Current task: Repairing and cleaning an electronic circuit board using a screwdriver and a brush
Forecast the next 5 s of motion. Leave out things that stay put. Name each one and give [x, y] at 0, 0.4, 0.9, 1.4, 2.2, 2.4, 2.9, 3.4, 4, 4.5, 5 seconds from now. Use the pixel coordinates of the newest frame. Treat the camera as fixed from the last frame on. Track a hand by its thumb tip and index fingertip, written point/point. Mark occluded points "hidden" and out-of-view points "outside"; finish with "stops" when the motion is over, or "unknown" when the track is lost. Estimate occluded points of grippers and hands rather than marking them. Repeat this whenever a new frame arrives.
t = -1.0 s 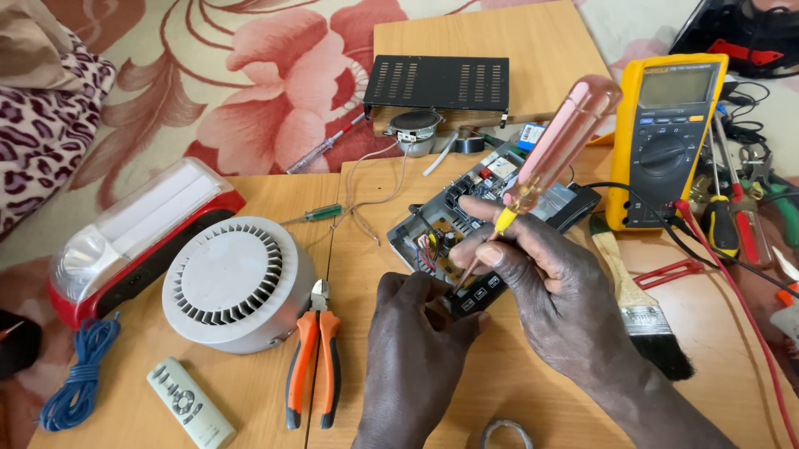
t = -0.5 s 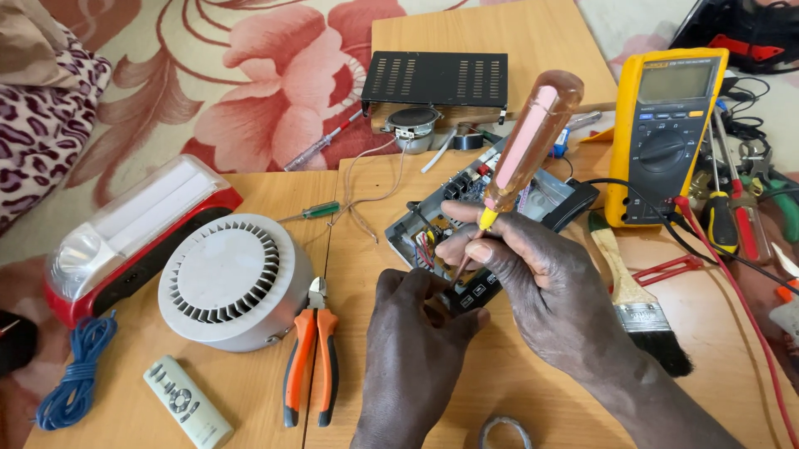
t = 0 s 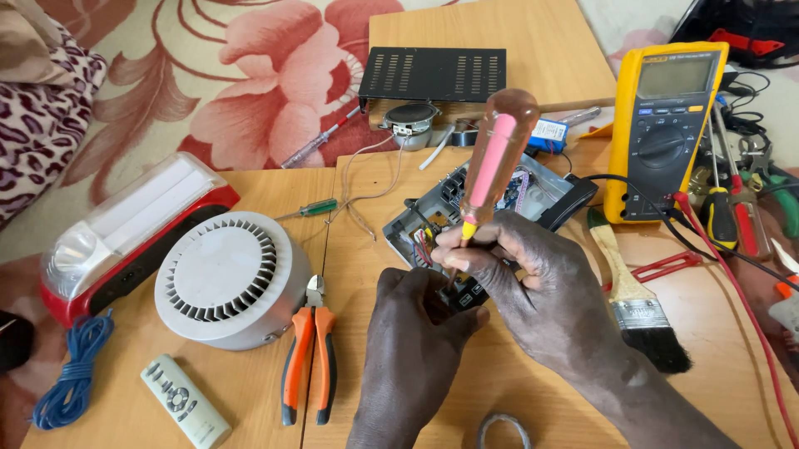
pink-handled screwdriver: [483, 190] [493, 192] [473, 188] [456, 182] [520, 135] [528, 131] [498, 153] [607, 113] [591, 173] [569, 170] [571, 187]
open electronic box with circuit boards: [481, 218] [484, 218] [484, 219] [489, 209] [434, 206] [420, 223] [399, 207] [396, 196] [405, 190] stops
left hand: [482, 314]/[457, 293] [485, 312]/[467, 251] [480, 306]/[471, 274] [473, 307]/[455, 289] [355, 248]/[337, 202] [322, 241]/[310, 214] [330, 210]/[345, 190] [381, 223]/[376, 205] [405, 231]/[398, 213] [408, 233]/[402, 211] [409, 234]/[406, 214]
right hand: [458, 255]/[451, 244] [458, 263]/[431, 262] [448, 269]/[428, 263] [435, 270]/[439, 264] [545, 197]/[532, 210] [547, 197]/[530, 198] [521, 216]/[499, 213] [559, 204]/[524, 197] [491, 240]/[467, 219] [489, 242]/[456, 242] [459, 251]/[467, 244]

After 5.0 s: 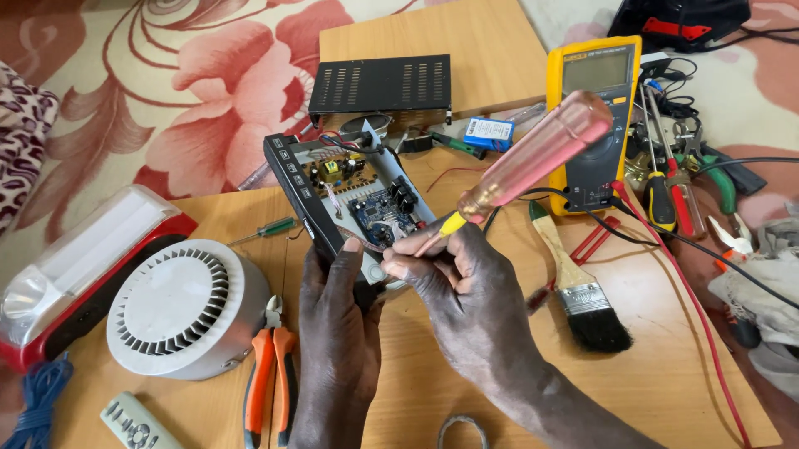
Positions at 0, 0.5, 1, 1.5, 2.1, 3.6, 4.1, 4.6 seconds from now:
pink-handled screwdriver: [493, 190] [514, 159] [501, 195] [494, 216] [464, 261] [427, 302] [425, 313] [423, 306]
open electronic box with circuit boards: [350, 206] [357, 199] [306, 181] [287, 149] [278, 150] [283, 153] [286, 155] [292, 155]
left hand: [352, 247]/[351, 227] [358, 244]/[350, 218] [315, 230]/[319, 207] [333, 227]/[307, 199] [332, 246]/[301, 220] [329, 258]/[305, 227] stops
right hand: [394, 261]/[402, 254] [418, 244]/[423, 229] [483, 208]/[461, 195] [525, 202]/[500, 198] [504, 269]/[472, 266] [436, 318]/[430, 296] [433, 304]/[409, 322] [423, 303]/[426, 330]

